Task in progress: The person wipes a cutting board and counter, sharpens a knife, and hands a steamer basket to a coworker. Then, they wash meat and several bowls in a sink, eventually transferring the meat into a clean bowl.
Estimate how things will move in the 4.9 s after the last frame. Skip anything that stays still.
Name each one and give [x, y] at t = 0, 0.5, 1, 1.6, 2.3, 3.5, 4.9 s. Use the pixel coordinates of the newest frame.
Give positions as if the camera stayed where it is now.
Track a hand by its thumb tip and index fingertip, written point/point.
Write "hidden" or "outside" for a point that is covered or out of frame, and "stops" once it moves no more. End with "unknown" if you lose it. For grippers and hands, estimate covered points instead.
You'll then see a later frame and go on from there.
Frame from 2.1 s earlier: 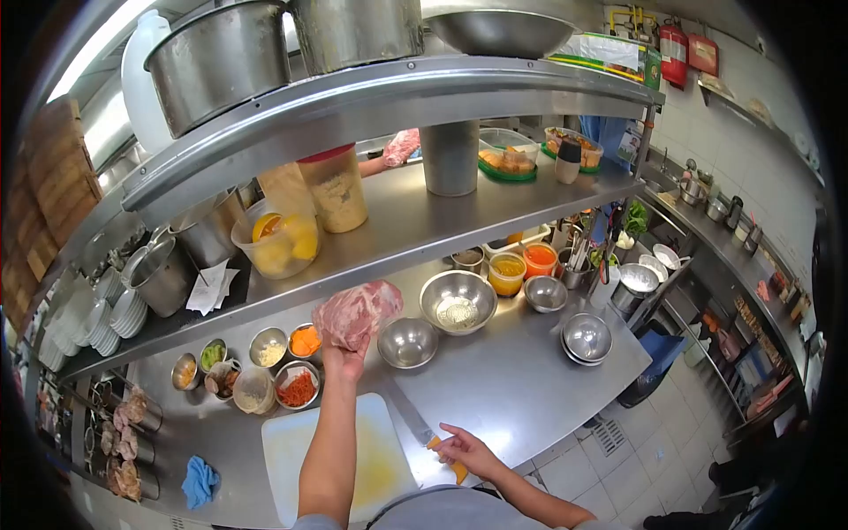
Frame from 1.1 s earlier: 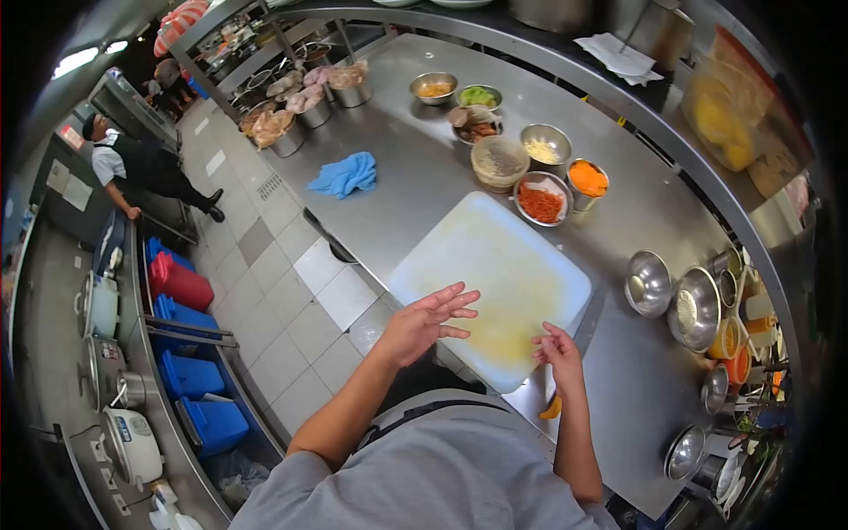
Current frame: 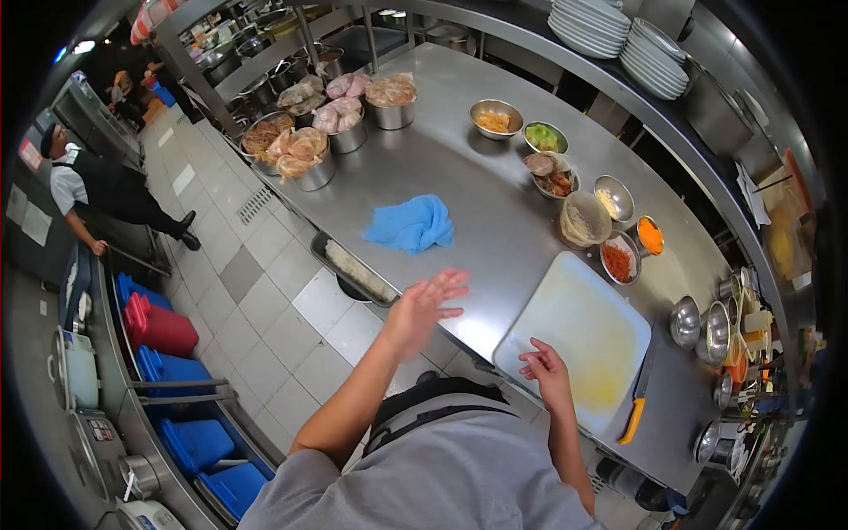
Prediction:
knife with orange handle: [641, 387] [641, 387] [641, 387] [641, 387] [641, 387] [618, 412] [617, 423]
blue cleaning cloth: [409, 223] [439, 243] [501, 291] [514, 216] [480, 323] [411, 431] [379, 440]
left hand: [424, 275]/[458, 265] [457, 249]/[445, 236] [523, 307]/[524, 285] [542, 232]/[549, 210] [484, 329]/[499, 321] [436, 436]/[440, 427] [393, 443]/[396, 437]
right hand: [530, 355]/[531, 338] [533, 361]/[535, 345] [568, 382]/[572, 370] [549, 474]/[552, 470] [559, 466]/[563, 458] [615, 452]/[626, 435] [612, 443]/[622, 431]

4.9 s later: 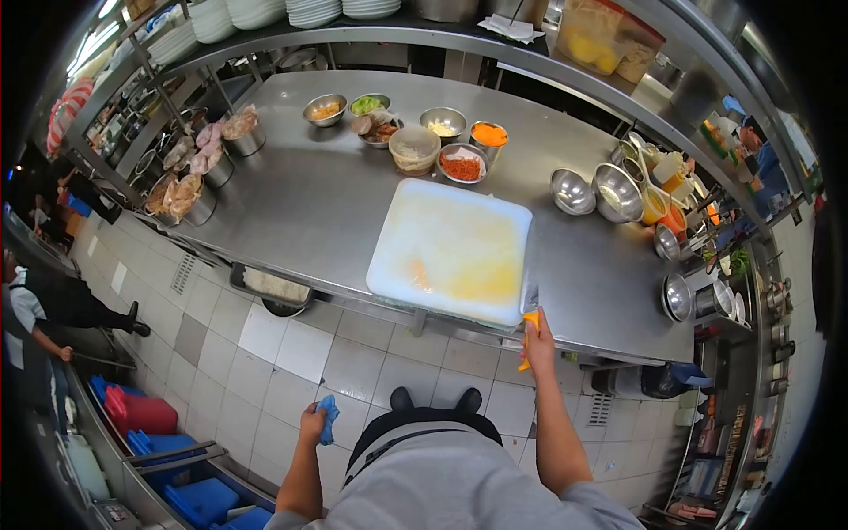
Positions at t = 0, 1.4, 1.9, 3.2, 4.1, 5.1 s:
knife with orange handle: [531, 305] [501, 319] [574, 343] [602, 388] [619, 409] [631, 391]
blue cleaning cloth: [326, 417] [376, 246] [366, 323] [503, 240] [562, 366] [666, 424]
left hand: [325, 406]/[327, 401] [369, 247]/[367, 233] [361, 316]/[367, 306] [510, 256]/[517, 243] [560, 367]/[573, 363] [655, 434]/[673, 423]
right hand: [525, 320]/[535, 306] [515, 366]/[515, 350] [572, 388]/[574, 377] [592, 425]/[595, 417] [603, 445]/[607, 436] [636, 450]/[641, 436]

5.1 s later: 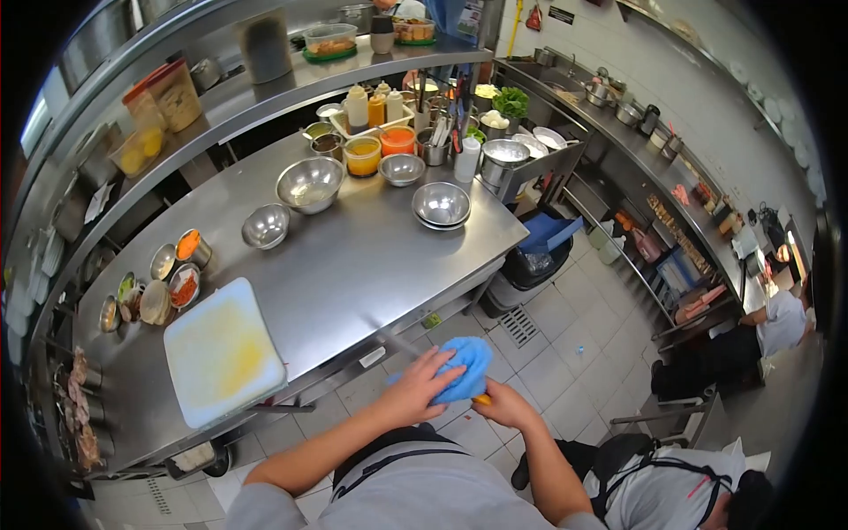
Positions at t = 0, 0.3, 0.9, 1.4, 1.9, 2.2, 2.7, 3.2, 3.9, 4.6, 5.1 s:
knife with orange handle: [413, 354] [348, 352] [313, 302] [267, 314] [265, 312] [265, 310] [263, 310] [264, 313] [261, 317] [275, 312] [302, 310]
blue cleaning cloth: [460, 368] [370, 353] [201, 356] [210, 352] [210, 352] [210, 352] [210, 352] [210, 352] [210, 352] [210, 352] [200, 350]
left hand: [444, 393]/[456, 368] [346, 365]/[348, 347] [207, 368]/[192, 354] [131, 324]/[139, 316] [138, 307]/[143, 309] [138, 304]/[143, 306] [139, 306]/[143, 306] [140, 310]/[145, 312] [144, 315]/[149, 316] [147, 321]/[161, 316] [207, 345]/[196, 342]
right hand: [474, 402]/[472, 382] [402, 369]/[395, 351] [340, 342]/[336, 322] [293, 334]/[287, 317] [292, 315]/[283, 300] [290, 311]/[282, 297] [288, 309]/[279, 295] [287, 311]/[279, 298] [283, 314]/[276, 302] [291, 320]/[286, 306] [294, 321]/[299, 309]

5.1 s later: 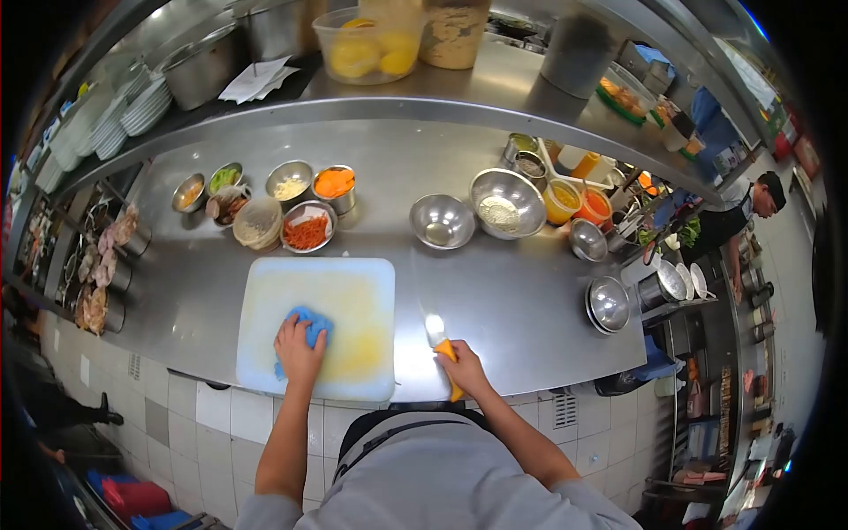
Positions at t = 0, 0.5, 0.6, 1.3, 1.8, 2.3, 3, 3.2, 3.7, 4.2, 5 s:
knife with orange handle: [436, 331] [409, 284] stops
blue cleaning cloth: [309, 330] [318, 327] [317, 326] [323, 339] [520, 350] [515, 347] [446, 233] [483, 260] [586, 289] [632, 367] [702, 390]
medium steel bowl: [441, 221] [453, 231] [463, 255] [626, 298] [626, 298] [626, 298] hidden hidden hidden hidden hidden
small steel bowl: [588, 240] [588, 240] [588, 240] [588, 240] [583, 239] [625, 264] [613, 297] stops
left hand: [322, 331]/[308, 319] [329, 332]/[319, 322] [328, 330]/[317, 320] [337, 339]/[324, 333] [530, 355]/[527, 344] [526, 354]/[522, 342] [456, 226]/[445, 217] [496, 265]/[489, 252] [580, 287]/[584, 276] [628, 378]/[636, 368] [710, 378]/[706, 381]
right hand: [439, 354]/[448, 342] [464, 268]/[468, 256] [473, 286]/[479, 280] [618, 327]/[621, 313] [595, 260]/[595, 250] [644, 284]/[647, 283] [626, 384]/[626, 376] [601, 430]/[600, 425] [574, 493]/[574, 489] [597, 509]/[595, 508] [663, 478]/[660, 479]

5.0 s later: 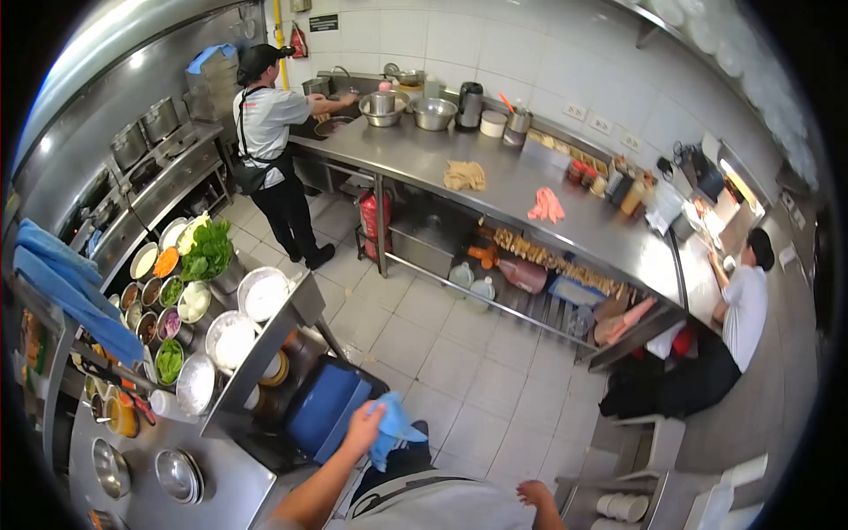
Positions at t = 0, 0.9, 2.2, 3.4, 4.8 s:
blue cleaning cloth: [391, 427] [399, 496] outside [158, 451] hidden
left hand: [385, 403]/[388, 405] [398, 494]/[386, 498] outside outside unknown
right hand: [517, 483]/[516, 483] [451, 325]/[447, 324] outside [141, 465]/[139, 455] unknown

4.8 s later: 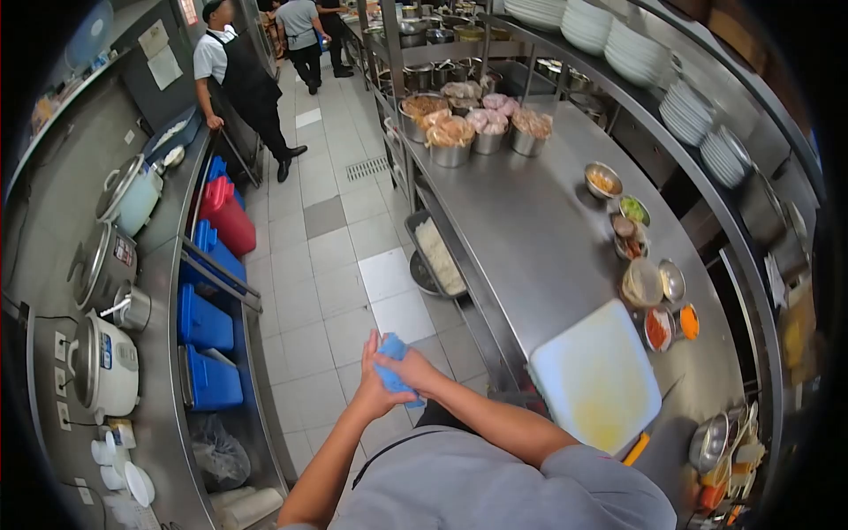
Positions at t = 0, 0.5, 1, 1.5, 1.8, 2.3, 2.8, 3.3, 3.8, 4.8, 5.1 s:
blue cleaning cloth: [395, 367] [393, 273] [449, 220] [530, 249] stops
white paper towel: hidden hidden hidden hidden hidden [797, 216] [801, 225] [717, 128] [482, 137] [454, 147] [451, 149]
left hand: [415, 399]/[396, 334] [334, 234]/[377, 228] [381, 156]/[403, 171] [412, 185]/[416, 192] [427, 200]/[436, 193] [439, 190]/[442, 190] [423, 174]/[425, 176] [506, 135]/[523, 128] [470, 132]/[481, 140] [443, 153]/[452, 161] [443, 136]/[454, 152]
right hand: [377, 346]/[378, 338] [369, 243]/[372, 246] [434, 174]/[437, 181] [502, 227]/[538, 224] [652, 178]/[673, 175] [806, 219]/[814, 225] unknown

